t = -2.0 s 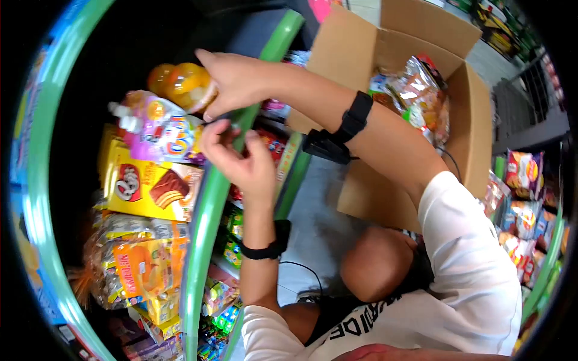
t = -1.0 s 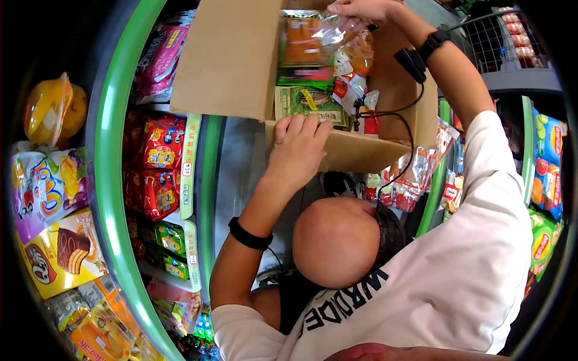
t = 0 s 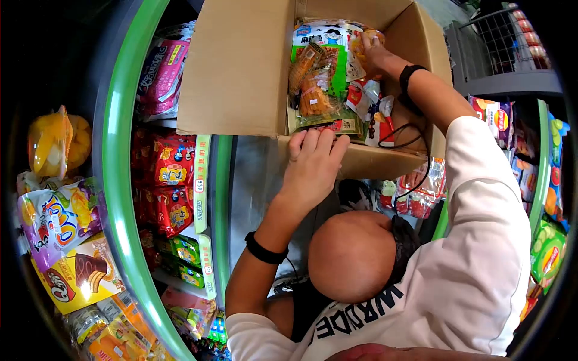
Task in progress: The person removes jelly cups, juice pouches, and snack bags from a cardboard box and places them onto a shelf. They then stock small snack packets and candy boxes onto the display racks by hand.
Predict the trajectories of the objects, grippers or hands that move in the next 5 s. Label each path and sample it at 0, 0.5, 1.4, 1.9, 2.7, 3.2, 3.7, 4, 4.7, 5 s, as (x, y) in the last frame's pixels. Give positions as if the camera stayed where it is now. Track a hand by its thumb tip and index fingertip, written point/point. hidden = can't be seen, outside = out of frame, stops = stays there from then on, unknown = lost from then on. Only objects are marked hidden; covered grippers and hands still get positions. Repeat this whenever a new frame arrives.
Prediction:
orange jelly cup pack: hidden hidden hidden (353, 69) (150, 214) (137, 201) (123, 216) (107, 209) (92, 217) (84, 190)
left hand: (337, 163)/(345, 139) (336, 161)/(345, 139) (334, 158)/(342, 137) (349, 164)/(326, 117) (188, 245)/(147, 159) (175, 275)/(103, 137) (220, 253)/(49, 191) (181, 225)/(40, 214) (162, 203)/(38, 238) (140, 185)/(51, 231)
right hand: (366, 51)/(361, 33) (345, 42)/(368, 30) (367, 78)/(349, 71) (353, 80)/(337, 46) (145, 227)/(63, 210) (185, 259)/(78, 107) (116, 273)/(55, 146) (66, 247)/(66, 104) (65, 271)/(45, 135) (102, 276)/(70, 133)

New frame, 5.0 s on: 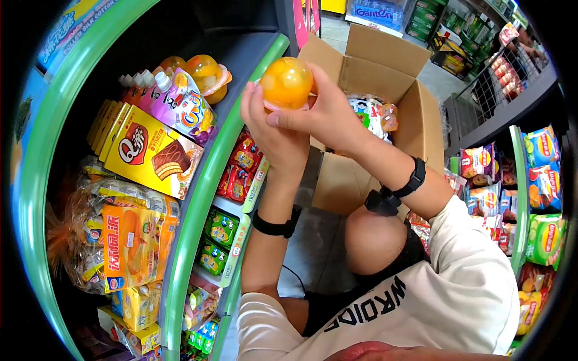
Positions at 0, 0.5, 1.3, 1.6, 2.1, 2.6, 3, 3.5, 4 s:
orange jelly cup pack: (286, 86) (242, 26) (199, 46) stops
orange jelly cup pack: (388, 117) (388, 117) (388, 117) (388, 117) (388, 117) hidden hidden hidden (354, 115)
left hand: (307, 98)/(260, 82) (360, 166)/(350, 144) (354, 174)/(349, 155) (355, 174)/(349, 157) (357, 175)/(352, 155) (358, 174)/(352, 156) (358, 175)/(352, 158) (358, 172)/(352, 154) (324, 115)/(335, 108)
right hand: (272, 111)/(288, 70) (240, 47)/(247, 18) (205, 60)/(196, 43) (217, 47)/(219, 22) (394, 125)/(393, 122) (384, 121)/(380, 104) (387, 128)/(381, 109) (389, 125)/(382, 110) (361, 134)/(340, 98)

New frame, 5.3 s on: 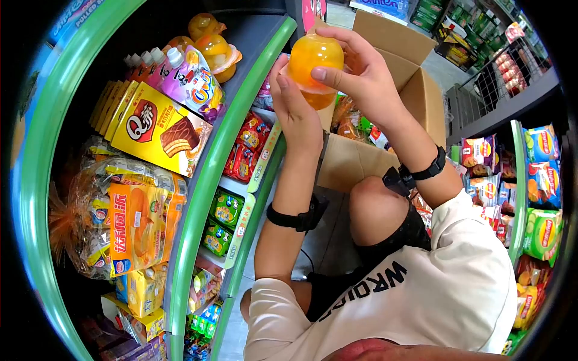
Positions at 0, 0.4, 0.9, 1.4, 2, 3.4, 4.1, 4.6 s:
orange jelly cup pack: (314, 70) (322, 71) (333, 106) (328, 113) (307, 87) (231, 29) hidden hidden
open cardboard box: (375, 108) (375, 108) (375, 108) (375, 108) (375, 108) (375, 108) (351, 107) (347, 106)
left hand: (275, 74)/(288, 54) (260, 70)/(290, 47) (274, 70)/(351, 62) (290, 81)/(336, 76) (257, 70)/(298, 61) (352, 156)/(356, 139) (354, 143)/(356, 138) (349, 145)/(347, 136)
right hand: (316, 72)/(317, 33) (348, 66)/(329, 22) (365, 85)/(338, 64) (368, 89)/(344, 80) (309, 111)/(317, 54) (237, 43)/(240, 9) (350, 97)/(344, 79) (404, 175)/(396, 161)

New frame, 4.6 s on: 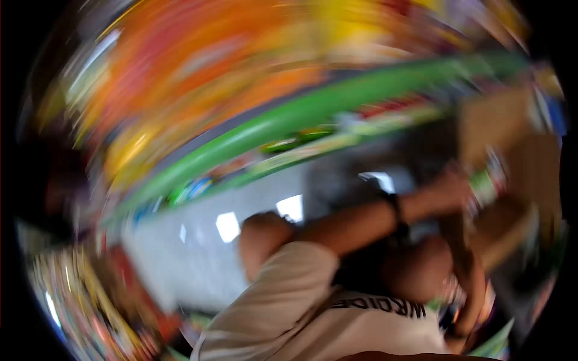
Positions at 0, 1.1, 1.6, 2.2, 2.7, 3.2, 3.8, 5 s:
open cardboard box: (497, 176) (508, 181) (515, 182) (521, 187) (524, 195) (527, 188) (532, 186) (542, 175)
left hand: (465, 199)/(471, 192) (470, 192)/(474, 188) (474, 188)/(477, 186) (475, 192)/(480, 187) (477, 195)/(480, 189) (476, 193)/(478, 186) (474, 193)/(477, 185) (475, 185)/(473, 178)
right hand: (456, 263)/(464, 247) (486, 190)/(497, 194) (504, 168)/(506, 168) (498, 182)/(500, 190) (495, 181)/(502, 185) (477, 195)/(478, 192) (485, 204)/(482, 192) (496, 201)/(496, 199)

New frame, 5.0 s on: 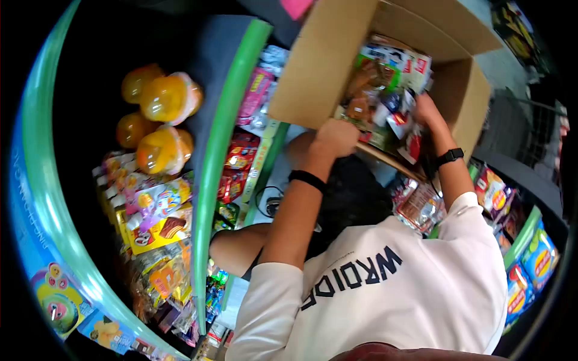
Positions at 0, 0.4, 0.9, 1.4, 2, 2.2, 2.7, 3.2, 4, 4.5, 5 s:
open cardboard box: (388, 86) (395, 115) stops
white, red and blue chocolate ball bag: hidden (416, 146) (308, 162) (302, 169) (275, 144) (291, 162) (302, 168) (280, 158) (275, 142) (281, 147) (286, 150)
white, red and blue chocolate ball bag: hidden (421, 138) (350, 215) (390, 183) (319, 146) (318, 178) (307, 165) (284, 153) (278, 137) (285, 145) (290, 148)
white, red and blue chocolate ball bag: hidden (432, 117) (366, 173) (457, 135) (383, 78) (325, 118) (296, 85) (277, 145) (302, 169) (335, 187) (328, 148)
left hand: (350, 146)/(346, 139) (368, 135)/(369, 110) (295, 161)/(315, 139) (287, 172)/(312, 132) (266, 146)/(277, 124) (259, 134)/(278, 131) (296, 153)/(294, 141) (258, 136)/(274, 125) (262, 136)/(294, 124) (262, 134)/(287, 129) (245, 145)/(296, 121)
right hand: (414, 107)/(414, 103) (434, 120)/(431, 96) (366, 172)/(364, 140) (440, 140)/(433, 104) (366, 97)/(382, 68) (320, 127)/(332, 86) (316, 92)/(324, 77) (319, 166)/(292, 154) (308, 186)/(304, 121) (369, 143)/(368, 131) (324, 179)/(322, 146)

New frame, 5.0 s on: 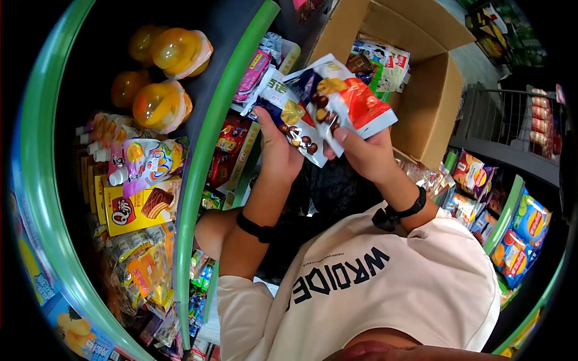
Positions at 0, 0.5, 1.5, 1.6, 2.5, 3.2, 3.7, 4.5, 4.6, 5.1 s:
white, red and blue chocolate ball bag: (339, 99) (299, 121) (294, 119) (297, 120) (295, 115) (280, 118) (289, 111) (301, 100) (303, 107) hidden
white, red and blue chocolate ball bag: hidden hidden (390, 92) (391, 94) (333, 114) (307, 76) (277, 106) (317, 166) (316, 160) (291, 118)
left hand: (250, 105)/(297, 91) (263, 111)/(294, 95) (289, 109)/(277, 107) (295, 111)/(282, 108) (295, 107)/(280, 97) (281, 98)/(271, 96) (240, 100)/(266, 81) (269, 101)/(313, 94) (267, 98)/(315, 92) (240, 102)/(287, 84)
right hand: (336, 128)/(331, 100) (322, 166)/(312, 148) (394, 96)/(400, 50) (397, 98)/(399, 53) (366, 104)/(331, 90) (318, 71)/(318, 50) (280, 100)/(296, 72) (321, 162)/(300, 158) (335, 153)/(317, 145) (302, 117)/(310, 80)

